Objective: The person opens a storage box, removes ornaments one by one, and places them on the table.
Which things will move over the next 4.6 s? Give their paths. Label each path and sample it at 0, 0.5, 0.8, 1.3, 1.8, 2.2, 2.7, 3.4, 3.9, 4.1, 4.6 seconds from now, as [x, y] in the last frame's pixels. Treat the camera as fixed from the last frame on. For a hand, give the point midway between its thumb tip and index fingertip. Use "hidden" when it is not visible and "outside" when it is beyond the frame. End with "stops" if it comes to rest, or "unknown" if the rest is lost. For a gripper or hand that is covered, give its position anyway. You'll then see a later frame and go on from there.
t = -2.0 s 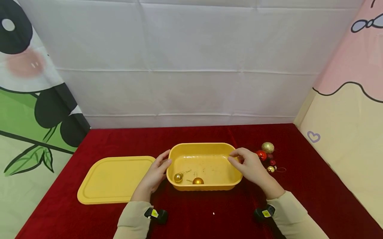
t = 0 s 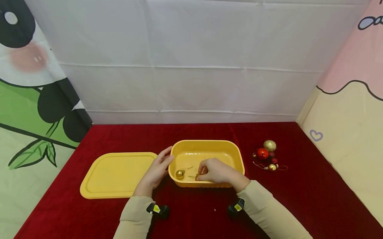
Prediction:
orange-gold ball ornament: [199, 177] [206, 170] [209, 166] [212, 163] [221, 161] [232, 158] [242, 157] [259, 156] [266, 157] [266, 158] [267, 161]
right hand: [193, 177] [200, 170] [203, 166] [205, 162] [215, 159] [226, 158] [236, 156] [252, 156] [259, 156] [260, 157] [260, 160]

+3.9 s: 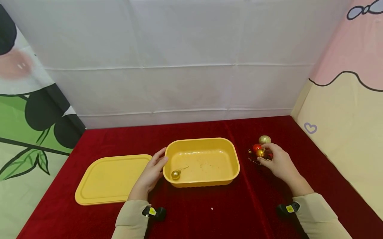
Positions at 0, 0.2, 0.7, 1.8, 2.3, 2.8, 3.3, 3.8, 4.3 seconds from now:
right hand: [254, 153] [256, 154] [256, 156] [250, 152] [234, 150] [214, 154] [197, 163] [184, 165] [175, 168]

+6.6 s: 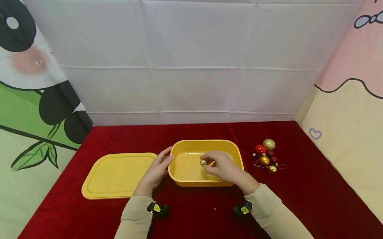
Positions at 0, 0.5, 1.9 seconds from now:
small shiny gold ball ornament: [204, 163] [219, 160] [262, 154]
right hand: [197, 162] [212, 161] [253, 154]

